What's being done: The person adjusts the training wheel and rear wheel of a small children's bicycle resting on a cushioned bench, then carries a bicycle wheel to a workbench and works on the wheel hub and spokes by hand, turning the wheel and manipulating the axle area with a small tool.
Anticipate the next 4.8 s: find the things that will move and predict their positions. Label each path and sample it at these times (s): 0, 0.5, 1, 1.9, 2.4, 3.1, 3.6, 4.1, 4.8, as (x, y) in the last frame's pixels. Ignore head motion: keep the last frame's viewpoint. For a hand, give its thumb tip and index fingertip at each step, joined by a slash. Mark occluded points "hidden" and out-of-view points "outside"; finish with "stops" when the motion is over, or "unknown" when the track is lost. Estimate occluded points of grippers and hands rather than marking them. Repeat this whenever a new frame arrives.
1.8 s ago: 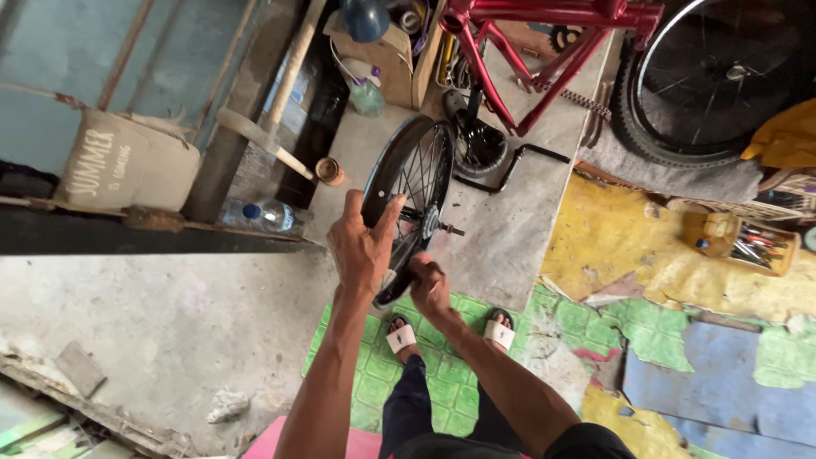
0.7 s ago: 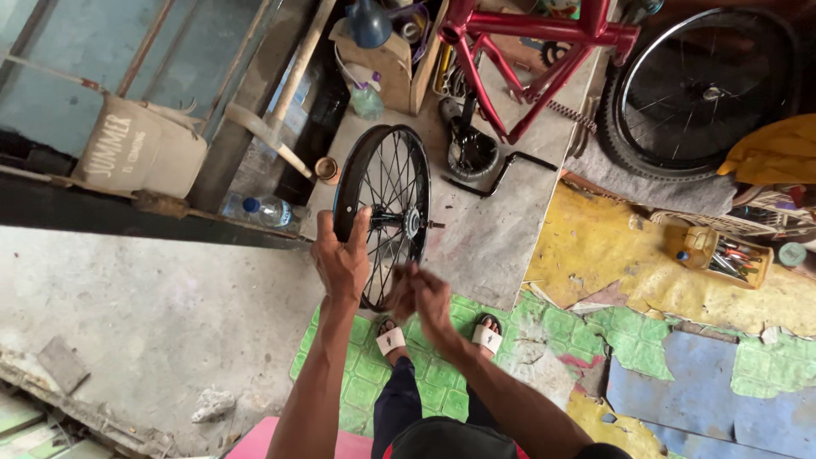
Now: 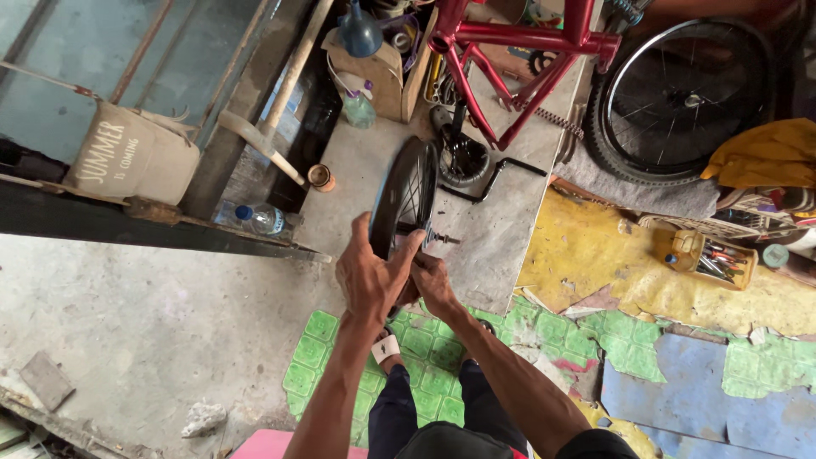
reddish-brown cleaning rag: (408, 288) (415, 298) (431, 219) (403, 338) (401, 325) (424, 303) (405, 301) (445, 275) (433, 255)
left hand: (414, 235)/(376, 219) (398, 213)/(357, 183) (394, 201)/(360, 172) (396, 209)/(361, 181) (401, 212)/(365, 186) (381, 208)/(342, 186) (401, 217)/(364, 183) (396, 206)/(373, 172) (407, 208)/(393, 174)
right hand: (406, 258)/(402, 269) (440, 270)/(421, 274) (425, 219)/(417, 204) (404, 311)/(397, 313) (403, 303)/(398, 306) (429, 281)/(418, 289) (402, 265)/(393, 277) (470, 251)/(453, 253) (410, 241)/(416, 238)

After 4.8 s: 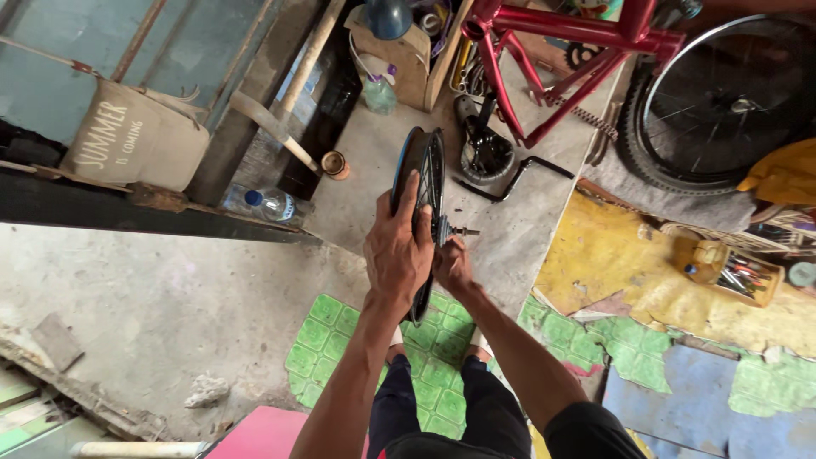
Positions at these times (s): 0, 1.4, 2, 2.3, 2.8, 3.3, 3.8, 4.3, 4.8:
small black spoked bicycle wheel: (418, 222) (410, 221) (400, 225) (411, 227) (408, 224) (411, 220) (415, 220) (416, 221) (425, 222)
reddish-brown cleaning rag: (446, 255) (399, 326) (430, 282) (422, 283) (409, 299) (430, 271) (447, 205) (440, 264) (415, 326)
left hand: (426, 209)/(413, 172) (401, 203)/(389, 169) (391, 206)/(376, 172) (409, 206)/(392, 168) (401, 208)/(386, 173) (404, 199)/(394, 165) (412, 202)/(402, 165) (413, 204)/(405, 166) (428, 204)/(424, 167)
right hand: (424, 239)/(431, 236) (410, 310)/(405, 305) (443, 269)/(440, 265) (416, 263)/(416, 270) (414, 289)/(405, 286) (428, 267)/(426, 259) (446, 227)/(442, 202) (428, 258)/(428, 262) (425, 312)/(413, 311)

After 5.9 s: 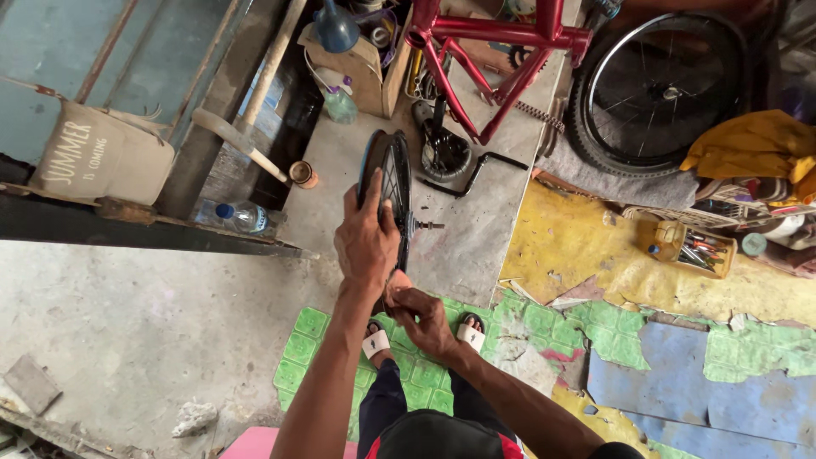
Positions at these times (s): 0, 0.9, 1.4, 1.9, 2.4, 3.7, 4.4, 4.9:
reddish-brown cleaning rag: (398, 288) (405, 295) (405, 280) (429, 260) (413, 263) (393, 305) (408, 267) (412, 267)
left hand: (388, 203)/(377, 170) (370, 200)/(357, 168) (375, 197)/(363, 167) (371, 194)/(361, 164) (378, 197)/(368, 164) (364, 203)/(353, 176) (363, 192)/(353, 167) (380, 191)/(371, 163)
right hand: (398, 308)/(393, 297) (418, 278)/(405, 283) (406, 285)/(403, 281) (431, 247)/(421, 243) (409, 267)/(399, 265) (377, 274)/(391, 284) (404, 255)/(392, 264) (405, 275)/(400, 263)

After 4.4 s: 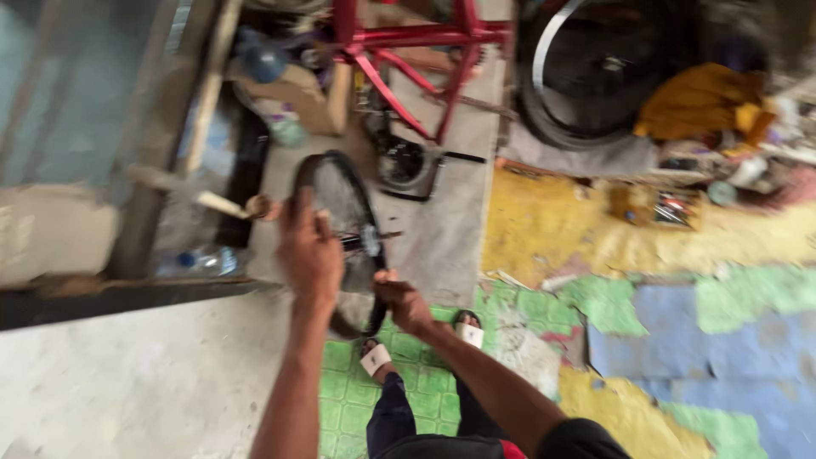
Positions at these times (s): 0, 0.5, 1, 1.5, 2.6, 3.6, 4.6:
reddish-brown cleaning rag: (385, 280) (390, 279) (391, 273) (393, 350) (394, 279) (396, 310) (391, 268)
left hand: (321, 216)/(307, 193) (336, 212)/(323, 186) (335, 214)/(319, 190) (336, 213)/(322, 188) (336, 221)/(319, 197) (359, 216)/(341, 189) (333, 219)/(314, 189)
right hand: (379, 269)/(369, 281) (385, 288)/(378, 278) (387, 273)/(378, 271) (389, 321)/(378, 321) (377, 253)/(391, 252) (393, 295)/(387, 299) (392, 259)/(385, 250)

